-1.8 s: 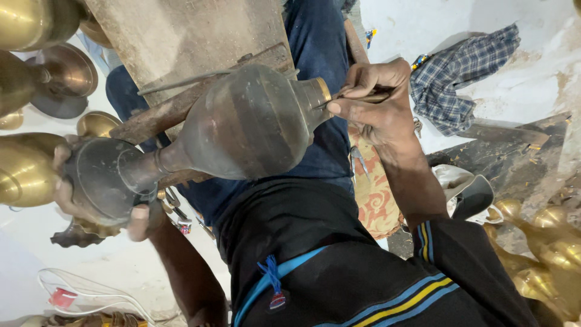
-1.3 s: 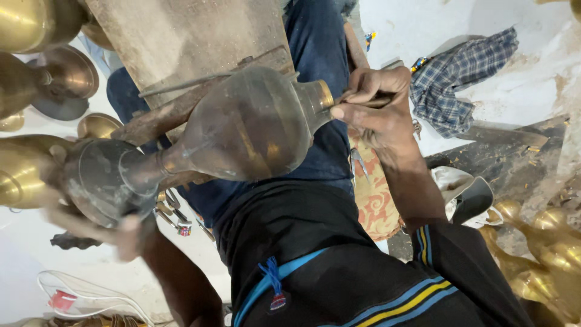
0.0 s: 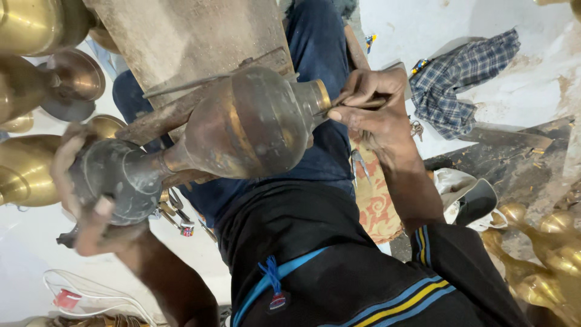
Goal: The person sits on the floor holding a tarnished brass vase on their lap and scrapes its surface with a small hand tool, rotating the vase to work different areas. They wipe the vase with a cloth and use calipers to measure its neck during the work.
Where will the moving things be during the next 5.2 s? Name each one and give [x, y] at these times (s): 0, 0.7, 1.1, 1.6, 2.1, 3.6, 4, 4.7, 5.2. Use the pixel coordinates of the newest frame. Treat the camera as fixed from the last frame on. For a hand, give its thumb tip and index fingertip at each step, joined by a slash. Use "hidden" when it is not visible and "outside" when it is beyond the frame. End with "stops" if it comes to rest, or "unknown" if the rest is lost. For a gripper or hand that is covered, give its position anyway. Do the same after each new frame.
wooden-handled scraping tool: [358, 104] [353, 108] [351, 111] [354, 111] [353, 114] [351, 114] [352, 114] [352, 115] [350, 109]
left hand: [116, 191]/[81, 154] [134, 202]/[60, 167] [139, 208]/[76, 190] [141, 207]/[116, 206] [149, 183]/[130, 194] [141, 200]/[118, 199] [131, 187]/[95, 173] [157, 195]/[132, 199] [143, 199]/[68, 174]
right hand: [337, 112]/[351, 109] [333, 119]/[350, 114] [330, 122]/[359, 122] [331, 122]/[356, 121] [331, 125]/[357, 124] [330, 122]/[354, 122] [330, 125]/[355, 123] [330, 126]/[350, 123] [329, 121]/[352, 118]

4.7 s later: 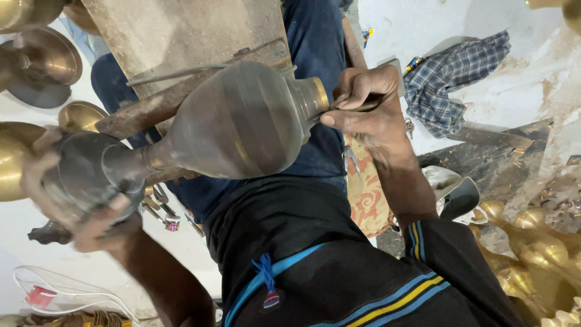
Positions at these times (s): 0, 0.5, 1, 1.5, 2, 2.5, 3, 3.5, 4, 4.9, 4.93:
tarnished brass vase: [208, 131] [209, 131] [208, 130] [206, 129] [205, 127] [193, 129] [189, 130] stops
wooden-handled scraping tool: [351, 108] [350, 102] [350, 106] [347, 112] [331, 58] [285, 105] [284, 137] [289, 137] [296, 137] [291, 140] [291, 139]
left hand: [142, 189]/[113, 193] [125, 192]/[38, 164] [124, 187]/[65, 167] [124, 188]/[68, 149] [98, 190]/[62, 128] [90, 179]/[71, 110] [85, 185]/[31, 130] [76, 184]/[59, 148] [64, 185]/[100, 160] [57, 165]/[87, 153] [56, 162]/[82, 152]
right hand: [328, 119]/[350, 116] [327, 114]/[351, 111] [326, 119]/[350, 115] [325, 125]/[350, 120] [330, 66]/[337, 60] [267, 112]/[275, 102] [262, 131]/[274, 134] [259, 125]/[285, 135] [271, 124]/[292, 135] [269, 126]/[287, 137] [268, 126]/[286, 137]

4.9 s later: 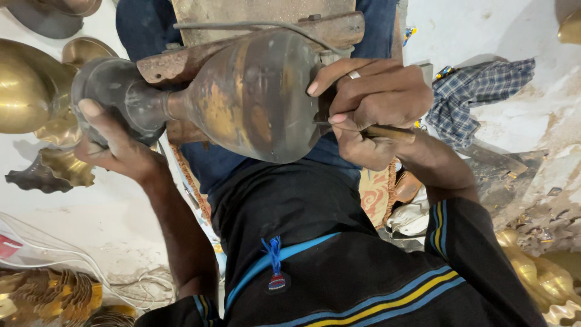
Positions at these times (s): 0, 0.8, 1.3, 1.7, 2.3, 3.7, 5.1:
tarnished brass vase: [225, 99] [231, 95] [230, 96] [237, 96] stops
wooden-handled scraping tool: [367, 129] [367, 125] [369, 125] [371, 126] [370, 117] [372, 120] [367, 119]
left hand: [84, 104]/[108, 98] [100, 114]/[119, 102] [102, 80]/[98, 77] [120, 102]/[113, 93] [119, 79]/[95, 83] [113, 94]/[93, 91] [125, 71]/[117, 75]
right hand: [345, 111]/[362, 126] [335, 113]/[355, 123] [345, 108]/[360, 122] [340, 110]/[364, 120] [337, 97]/[355, 114] [338, 104]/[357, 116] [336, 107]/[352, 117]

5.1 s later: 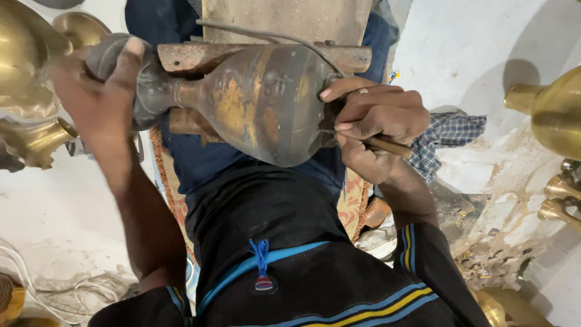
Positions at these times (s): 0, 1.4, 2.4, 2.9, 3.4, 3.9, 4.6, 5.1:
wooden-handled scraping tool: [366, 140] [361, 143] [362, 136] [366, 119] [361, 117] [359, 139] [349, 146] [349, 148]
left hand: [127, 57]/[116, 59] [115, 54]/[97, 63] [96, 67]/[111, 106] [85, 45]/[102, 79] [82, 54]/[109, 94] [97, 86]/[115, 92] [97, 85]/[116, 91] [88, 71]/[111, 86]
right hand: [340, 125]/[352, 136] [333, 127]/[346, 140] [371, 142]/[373, 139] [370, 126]/[366, 120] [375, 123]/[380, 122] [343, 132]/[353, 136] [324, 128]/[337, 143] [325, 134]/[342, 147]

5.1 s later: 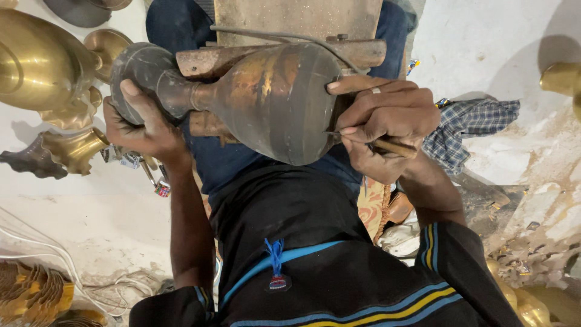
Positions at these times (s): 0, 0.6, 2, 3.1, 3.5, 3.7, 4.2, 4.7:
wooden-handled scraping tool: [371, 142] [372, 143] [381, 127] [382, 127] [377, 127] [377, 128] [379, 128] [383, 122]
left hand: [123, 83]/[142, 94] [134, 60]/[139, 80] [148, 57]/[135, 63] [260, 119]/[244, 51] [311, 161]/[293, 89] [286, 117]/[290, 74] [292, 139]/[289, 64] [299, 163]/[304, 47]
right hand: [346, 128]/[364, 141] [348, 127]/[370, 143] [351, 111]/[368, 124] [348, 110]/[362, 123] [350, 110]/[365, 124] [348, 109]/[362, 126] [346, 111]/[362, 125] [357, 108]/[371, 122]

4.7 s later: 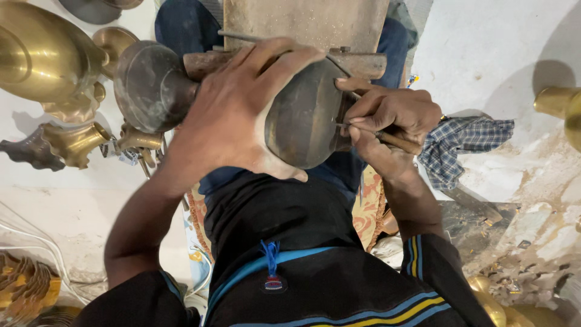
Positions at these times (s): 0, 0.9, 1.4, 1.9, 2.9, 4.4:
left hand: [295, 169]/[306, 59] [299, 169]/[292, 73] [299, 170]/[287, 86] [294, 168]/[277, 76] [298, 166]/[281, 74] [292, 162]/[273, 79]
right hand: [353, 119]/[366, 133] [344, 122]/[361, 139] [345, 120]/[360, 133] [336, 110]/[355, 128] [341, 120]/[357, 131] [337, 118]/[353, 128]

